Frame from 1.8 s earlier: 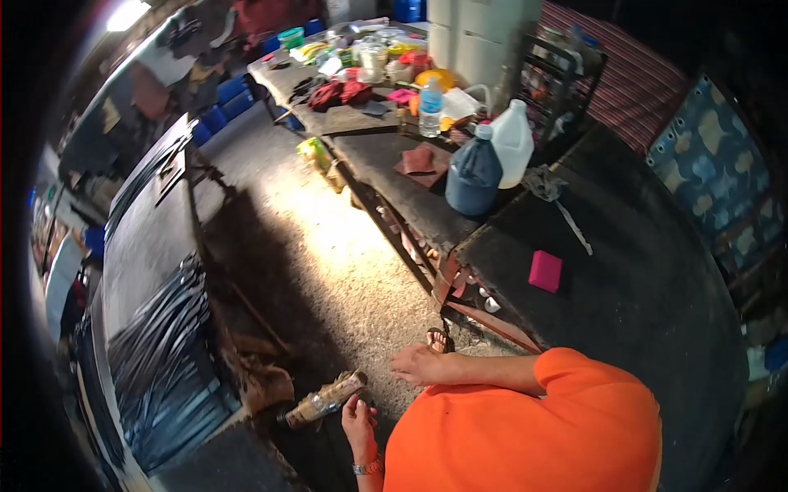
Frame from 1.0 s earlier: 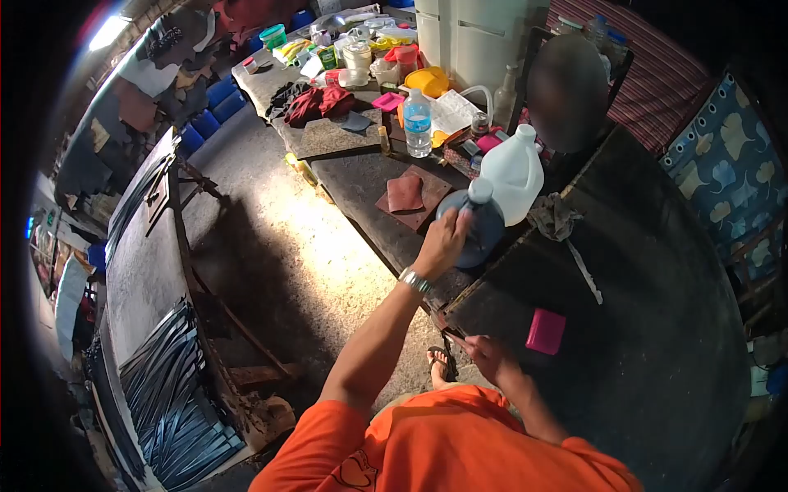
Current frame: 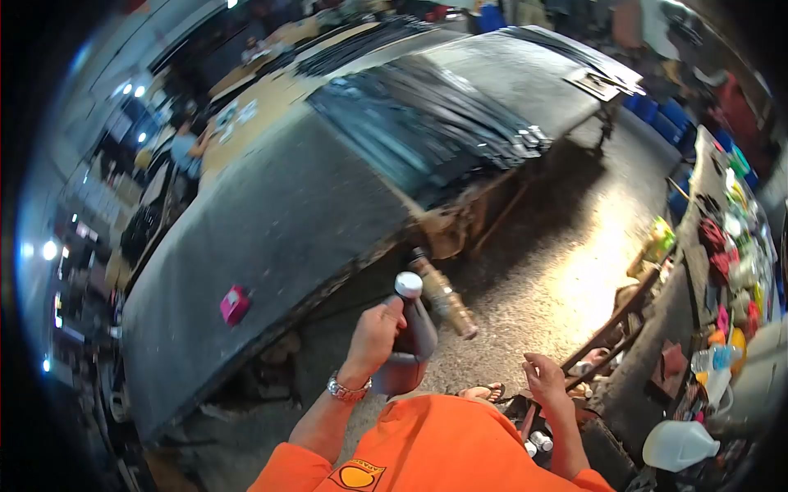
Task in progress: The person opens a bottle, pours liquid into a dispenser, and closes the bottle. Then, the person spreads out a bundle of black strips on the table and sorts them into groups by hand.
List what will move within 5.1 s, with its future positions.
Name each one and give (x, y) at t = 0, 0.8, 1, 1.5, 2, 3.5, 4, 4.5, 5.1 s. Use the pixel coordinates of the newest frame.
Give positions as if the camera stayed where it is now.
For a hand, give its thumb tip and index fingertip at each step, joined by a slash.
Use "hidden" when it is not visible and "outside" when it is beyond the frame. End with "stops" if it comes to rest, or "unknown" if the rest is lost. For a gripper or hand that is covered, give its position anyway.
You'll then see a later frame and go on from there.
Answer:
plastic jug of dark liquid: (406, 344) (279, 368) (270, 351) (263, 374) (261, 426) (230, 282) (244, 275) (240, 272) (255, 389)
white screw cap: (409, 285) (249, 327) (238, 303) (227, 337) (221, 395) (190, 264) (218, 256) (205, 248) (222, 351)
left hand: (396, 298)/(401, 327) (248, 337)/(259, 359) (234, 317)/(247, 338) (228, 349)/(244, 371) (226, 407)/(243, 422) (215, 271)/(219, 269) (246, 266)/(251, 261) (224, 260)/(237, 258) (224, 363)/(241, 377)
right hand: (525, 364)/(529, 356) (386, 352)/(388, 344) (384, 314)/(386, 309) (339, 271)/(338, 267) (301, 305)/(298, 299) (312, 302)/(308, 294) (300, 293)/(295, 287) (310, 291)/(306, 285) (337, 293)/(334, 288)

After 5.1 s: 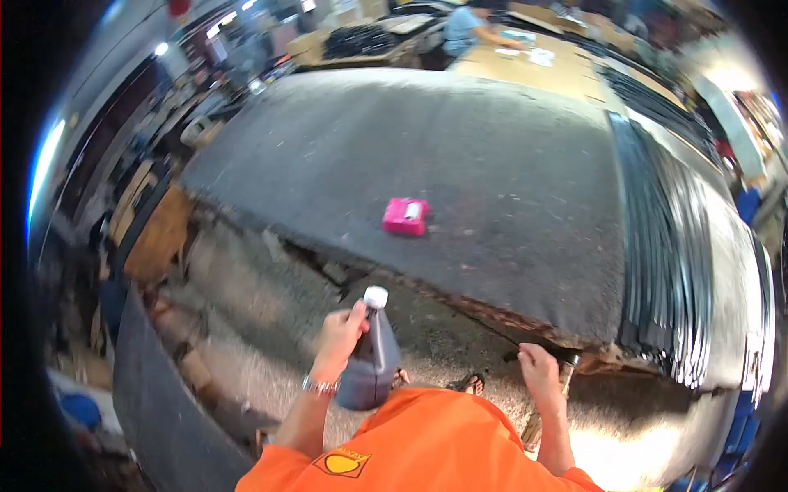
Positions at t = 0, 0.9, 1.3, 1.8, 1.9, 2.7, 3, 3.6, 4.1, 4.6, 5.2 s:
plastic jug of dark liquid: (369, 362) (315, 374) (320, 328) (261, 298) (248, 273) (261, 168) (258, 165) (263, 170) (232, 172) (208, 174) (207, 190)
white screw cap: (376, 296) (300, 322) (289, 284) (251, 259) (238, 233) (259, 146) (259, 146) (259, 147) (231, 139) (190, 153) (218, 159)
left hand: (362, 302)/(364, 330) (293, 328)/(300, 353) (283, 295)/(293, 318) (260, 280)/(259, 292) (248, 252)/(248, 264) (266, 166)/(266, 166) (245, 168)/(248, 169) (255, 167)/(265, 173) (222, 147)/(226, 161) (186, 161)/(192, 175) (212, 165)/(210, 180)
right hand: (523, 354)/(524, 345) (470, 353)/(470, 343) (480, 352)/(482, 345) (425, 360)/(429, 355) (403, 351)/(407, 345) (292, 213)/(292, 205) (262, 187)/(266, 180) (275, 219)/(284, 214) (297, 236)/(305, 233) (288, 221)/(295, 217) (294, 227)/(300, 221)

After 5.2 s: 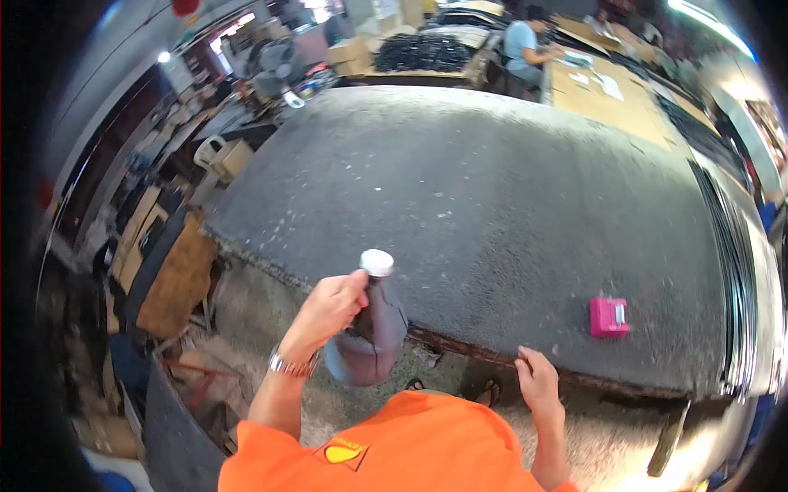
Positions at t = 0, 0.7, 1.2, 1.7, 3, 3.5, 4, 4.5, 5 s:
plastic jug of dark liquid: (368, 332) (359, 313) (354, 338) (378, 327) (438, 279) (442, 278) (466, 254) stops
white screw cap: (377, 262) (354, 235) (329, 268) (361, 244) (442, 229) (439, 230) (449, 223) (459, 216) (469, 210)
left hand: (361, 274)/(361, 306) (333, 248)/(335, 286) (309, 276)/(313, 307) (336, 249)/(337, 287) (412, 242)/(435, 269) (427, 267)/(420, 233) (449, 226)/(459, 203) (443, 227)/(448, 221) (442, 232)/(438, 212)
right hand: (521, 362)/(523, 350) (528, 359)/(530, 347) (522, 356)/(524, 344) (532, 360)/(535, 348) (499, 316)/(499, 300) (416, 231)/(441, 223) (463, 188)/(478, 197) (450, 209)/(465, 208) (458, 219)/(473, 201)

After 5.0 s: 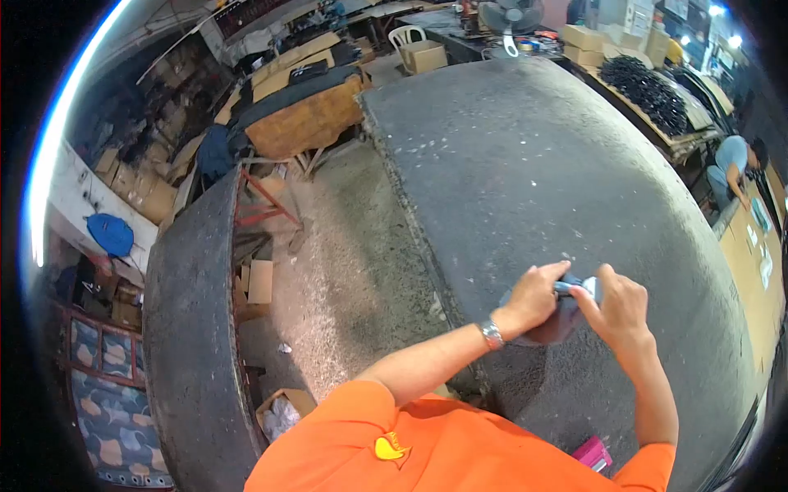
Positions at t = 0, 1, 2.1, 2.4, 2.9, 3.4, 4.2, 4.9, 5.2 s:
white screw cap: (591, 289) (572, 282) stops
left hand: (555, 282)/(567, 262) (543, 284)/(557, 266) (541, 280)/(555, 264) stops
right hand: (577, 291)/(601, 287) (560, 283)/(576, 265) (552, 286)/(572, 267) (561, 289)/(584, 283) (568, 295)/(588, 281) (563, 296)/(585, 279) (569, 296)/(580, 273) stops

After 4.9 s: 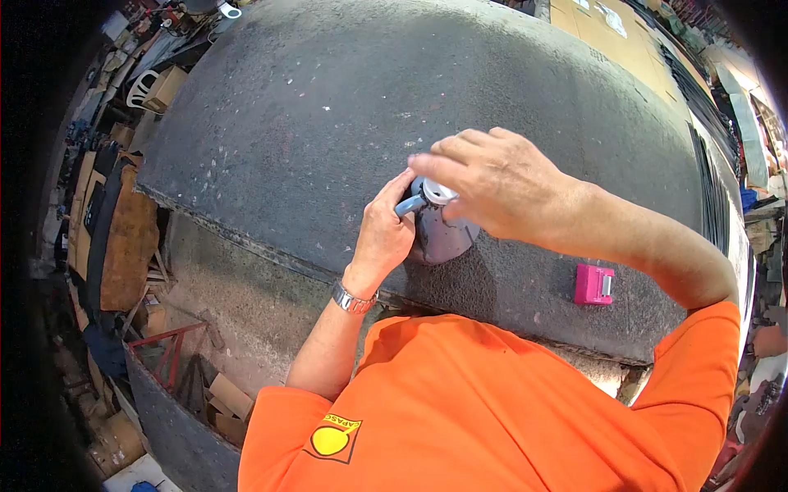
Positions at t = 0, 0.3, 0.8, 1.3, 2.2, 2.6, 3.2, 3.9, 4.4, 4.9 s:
white screw cap: (440, 189) (438, 189) (501, 191) (494, 236) stops
left hand: (404, 210)/(413, 171) (401, 210)/(412, 172) (403, 211)/(414, 172) (415, 235)/(432, 194) (409, 243)/(386, 196) (399, 286)/(368, 263) (478, 320)/(452, 297) (541, 327)/(537, 319) (588, 292)/(582, 286) (596, 286)/(592, 286)
right hand: (444, 209)/(444, 171) (451, 204)/(441, 174) (501, 210)/(508, 168) (492, 249)/(501, 225) (516, 300)/(538, 275) (570, 339)/(590, 318) (593, 355)/(609, 337) (616, 322)/(620, 311) (611, 301)/(620, 278) (612, 304)/(617, 276)

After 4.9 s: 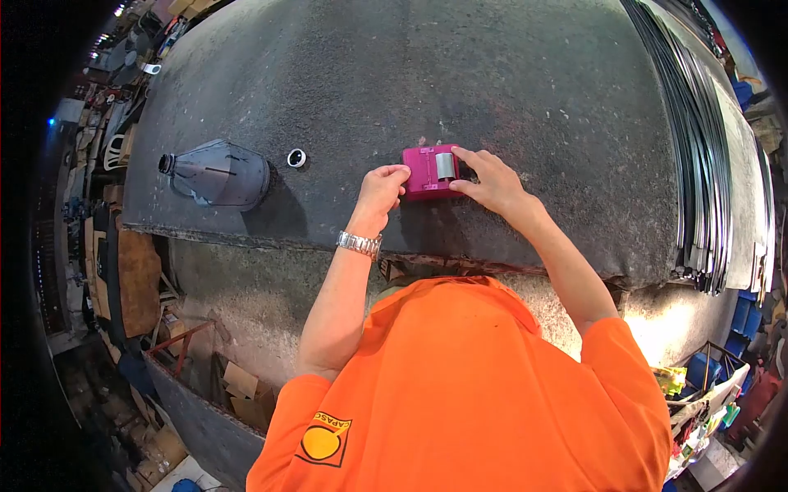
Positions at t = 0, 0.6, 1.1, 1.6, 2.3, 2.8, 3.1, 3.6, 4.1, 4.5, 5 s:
plastic jug of dark liquid: (219, 175) (219, 175) (219, 175) (219, 175) (219, 175) (222, 185) (221, 191) (273, 281) (365, 309) (388, 307) (378, 306)
pink roller dispenser: (431, 172) (433, 170) (432, 178) (429, 197) (429, 197) (429, 197) (429, 197) (429, 197) (429, 220) (432, 233) (433, 230)
left hand: (408, 168)/(411, 171) (415, 180)/(413, 173) (408, 180)/(398, 180) (383, 204)/(374, 198) (164, 192)/(173, 185) (172, 198)/(191, 202) (174, 200)/(193, 207) (206, 283)/(229, 291) (340, 298)/(352, 313) (387, 283)/(384, 298) (398, 265)/(388, 284)
right hand: (454, 187)/(456, 150) (460, 196)/(468, 171) (454, 205)/(462, 195) (452, 228)/(458, 213) (484, 231)/(490, 206) (483, 234)/(492, 208) (468, 231)/(488, 193) (442, 233)/(455, 167) (447, 252)/(445, 191) (454, 259)/(443, 202) (457, 255)/(445, 200)

